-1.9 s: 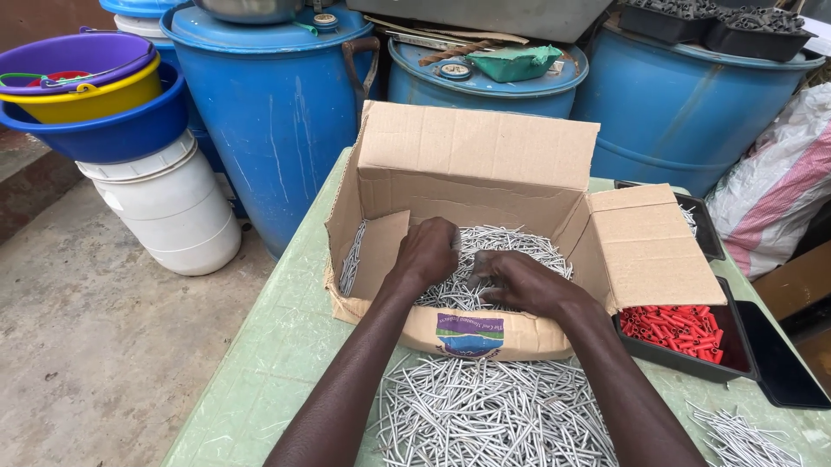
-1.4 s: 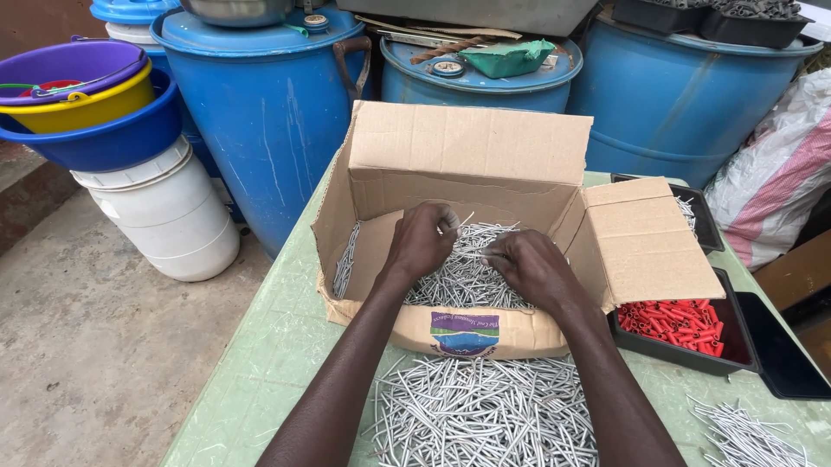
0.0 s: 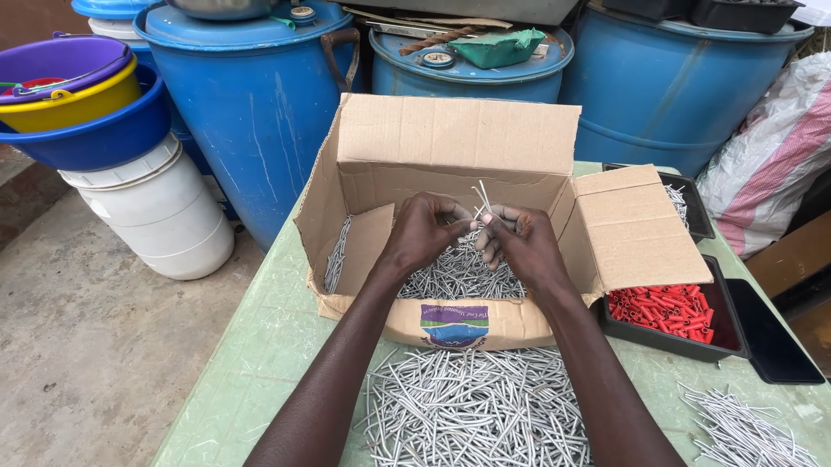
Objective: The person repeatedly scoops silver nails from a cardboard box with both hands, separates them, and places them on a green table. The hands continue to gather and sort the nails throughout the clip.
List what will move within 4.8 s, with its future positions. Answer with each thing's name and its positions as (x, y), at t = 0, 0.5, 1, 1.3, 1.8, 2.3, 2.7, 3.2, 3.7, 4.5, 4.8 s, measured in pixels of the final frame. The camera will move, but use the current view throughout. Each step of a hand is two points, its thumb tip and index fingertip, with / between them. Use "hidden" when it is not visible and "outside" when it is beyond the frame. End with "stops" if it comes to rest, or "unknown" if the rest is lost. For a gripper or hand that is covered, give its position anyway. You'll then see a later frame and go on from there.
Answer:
bunch of silver nails: (483, 211) (515, 201) (510, 199) (508, 198) (523, 208) (529, 204) (507, 216) (536, 221) (529, 220) (488, 242) (497, 226)
left hand: (470, 227)/(476, 218) (435, 288)/(452, 271) (439, 292)/(451, 268) (442, 282)/(449, 275) (465, 239)/(460, 245) (461, 215)/(466, 221) (488, 236)/(489, 239) (464, 275)/(471, 269) (473, 287)/(481, 284) (473, 228)/(475, 223) (456, 227)/(455, 215)
right hand: (481, 217)/(471, 221) (514, 203)/(496, 208) (508, 204)/(492, 211) (506, 203)/(491, 210) (521, 207)/(505, 210) (516, 204)/(503, 208) (489, 210)/(479, 206) (540, 204)/(525, 208) (527, 203)/(512, 207) (484, 234)/(477, 251) (489, 226)/(476, 232)

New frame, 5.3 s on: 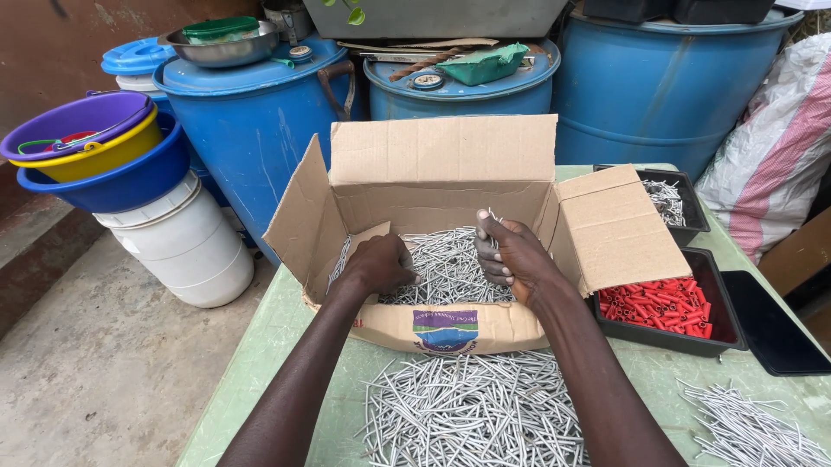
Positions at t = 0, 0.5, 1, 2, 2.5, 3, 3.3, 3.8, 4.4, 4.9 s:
bunch of silver nails: (493, 227) (486, 229) (494, 223) (535, 217) (519, 217) (535, 222) (538, 215) (539, 220) (522, 213) (489, 222)
bunch of silver nails: hidden hidden hidden hidden hidden hidden hidden (463, 255) (461, 219) (452, 216)
left hand: (412, 278)/(412, 272) (408, 246)/(414, 246) (441, 213)/(444, 215) (469, 256)/(473, 251) (495, 224)/(495, 212) (482, 229)/(490, 223) (482, 239)/(493, 236) (454, 264)/(471, 255) (462, 222)/(459, 234) (453, 219)/(456, 225)
right hand: (477, 213)/(474, 236) (462, 221)/(471, 248) (482, 214)/(472, 234) (519, 202)/(510, 216) (498, 217)/(494, 214) (548, 199)/(532, 206) (545, 199)/(529, 203) (548, 198)/(531, 202) (501, 202)/(499, 218) (474, 220)/(464, 232)

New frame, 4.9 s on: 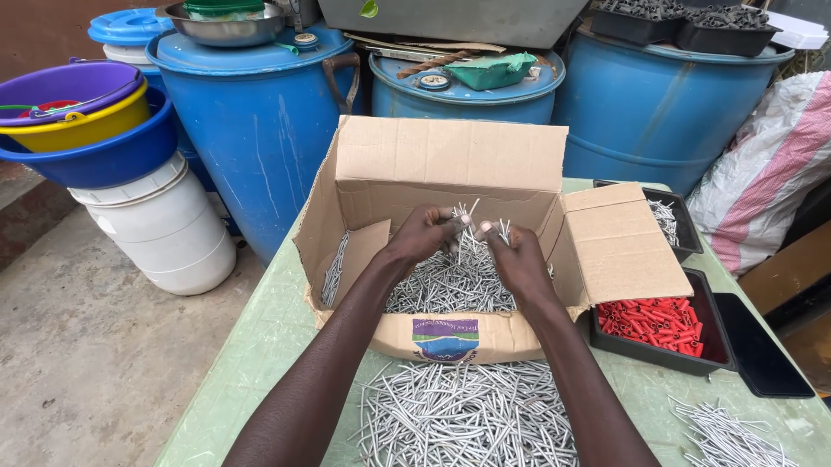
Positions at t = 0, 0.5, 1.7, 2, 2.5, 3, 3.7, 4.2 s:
bunch of silver nails: (501, 232) (505, 230) (516, 237) (495, 235) (486, 239) (507, 224) (500, 227) (479, 243)
left hand: (465, 226)/(468, 233) (470, 218)/(469, 226) (461, 208)/(462, 212) (465, 209)/(465, 216) (462, 217)/(458, 227) (460, 212)/(457, 222) (461, 215)/(457, 225) (468, 217)/(461, 225)
right hand: (487, 229)/(475, 241) (482, 229)/(477, 228) (507, 215)/(497, 229) (476, 219)/(468, 243) (479, 236)/(473, 248) (502, 223)/(485, 229) (490, 223)/(477, 233) (462, 241)/(450, 242)

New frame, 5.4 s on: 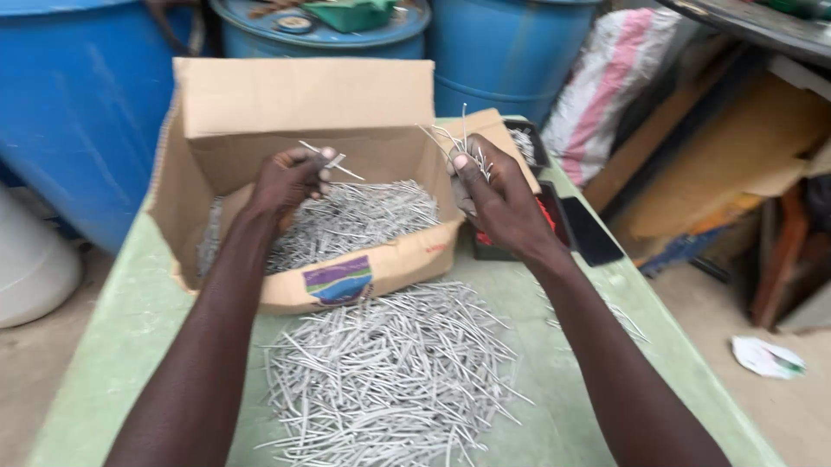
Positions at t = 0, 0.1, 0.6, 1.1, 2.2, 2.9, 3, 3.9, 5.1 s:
bunch of silver nails: (469, 153) (548, 193) (627, 313) hidden hidden hidden hidden hidden hidden
bunch of silver nails: (330, 162) (331, 163) (326, 173) (329, 176) (339, 172) (402, 313) hidden hidden hidden
left hand: (334, 155)/(329, 162) (334, 156)/(330, 163) (337, 169)/(334, 178) (340, 173)/(334, 184) (348, 160)/(340, 178) (416, 323)/(384, 336) (419, 327)/(401, 333) (318, 189)/(323, 180) (336, 189)/(345, 186)
right hand: (458, 158)/(446, 172) (541, 196)/(529, 202) (611, 320)/(626, 321) (617, 340)/(609, 304) (606, 357)/(602, 287) (363, 191)/(349, 162) (355, 180)/(342, 163) (360, 206)/(357, 197) (346, 189)/(338, 190)

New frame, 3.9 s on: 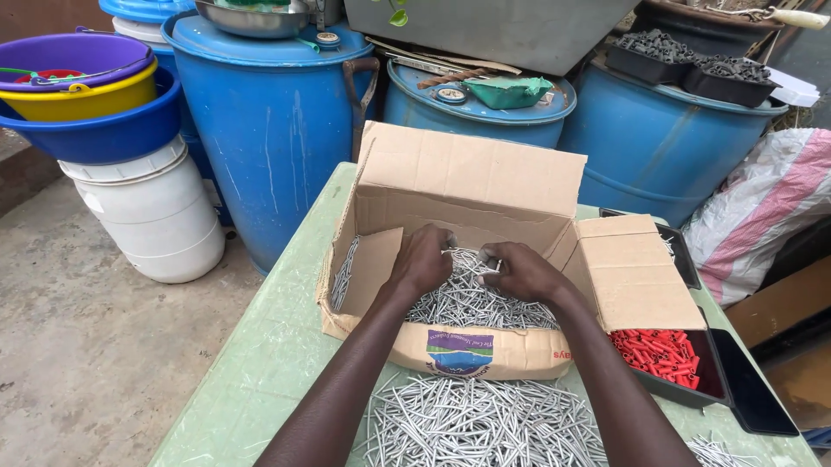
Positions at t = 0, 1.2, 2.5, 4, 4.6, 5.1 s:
bunch of silver nails: (469, 262) (480, 259) (511, 249) (536, 298) hidden hidden
left hand: (447, 254)/(452, 247) (467, 262)/(476, 260) (493, 275)/(496, 274) (468, 233)/(473, 221) (468, 236)/(474, 234) (469, 242)/(478, 237)
right hand: (482, 281)/(480, 271) (482, 268)/(473, 266) (517, 236)/(505, 236) (534, 292)/(508, 286) (528, 431)/(500, 379) outside/(606, 420)

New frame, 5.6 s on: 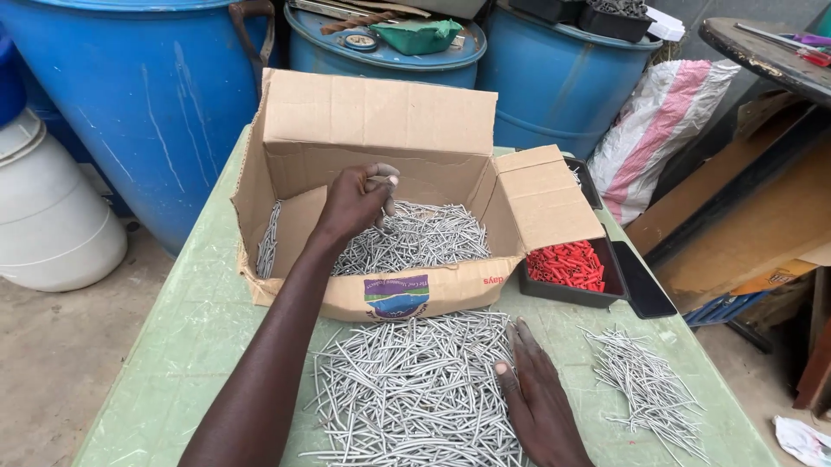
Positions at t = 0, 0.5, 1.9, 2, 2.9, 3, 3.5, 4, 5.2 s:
bunch of silver nails: hidden hidden (410, 234) (412, 227) (410, 205) (403, 201) (405, 189) (400, 191) (407, 192)
left hand: (390, 185)/(401, 179) (388, 203)/(397, 199) (397, 238)/(403, 238) (398, 242)/(406, 239) (398, 205)/(411, 205) (399, 196)/(406, 193) (407, 186)/(412, 180) (403, 188)/(406, 181) (412, 190)/(410, 179)
right hand: (499, 367)/(510, 325) (497, 368)/(497, 322) (420, 250)/(412, 239) (419, 237)/(410, 231) (427, 186)/(419, 188) (420, 191)/(414, 207) (404, 203)/(399, 208) (407, 208)/(393, 211) (407, 201)/(404, 222)

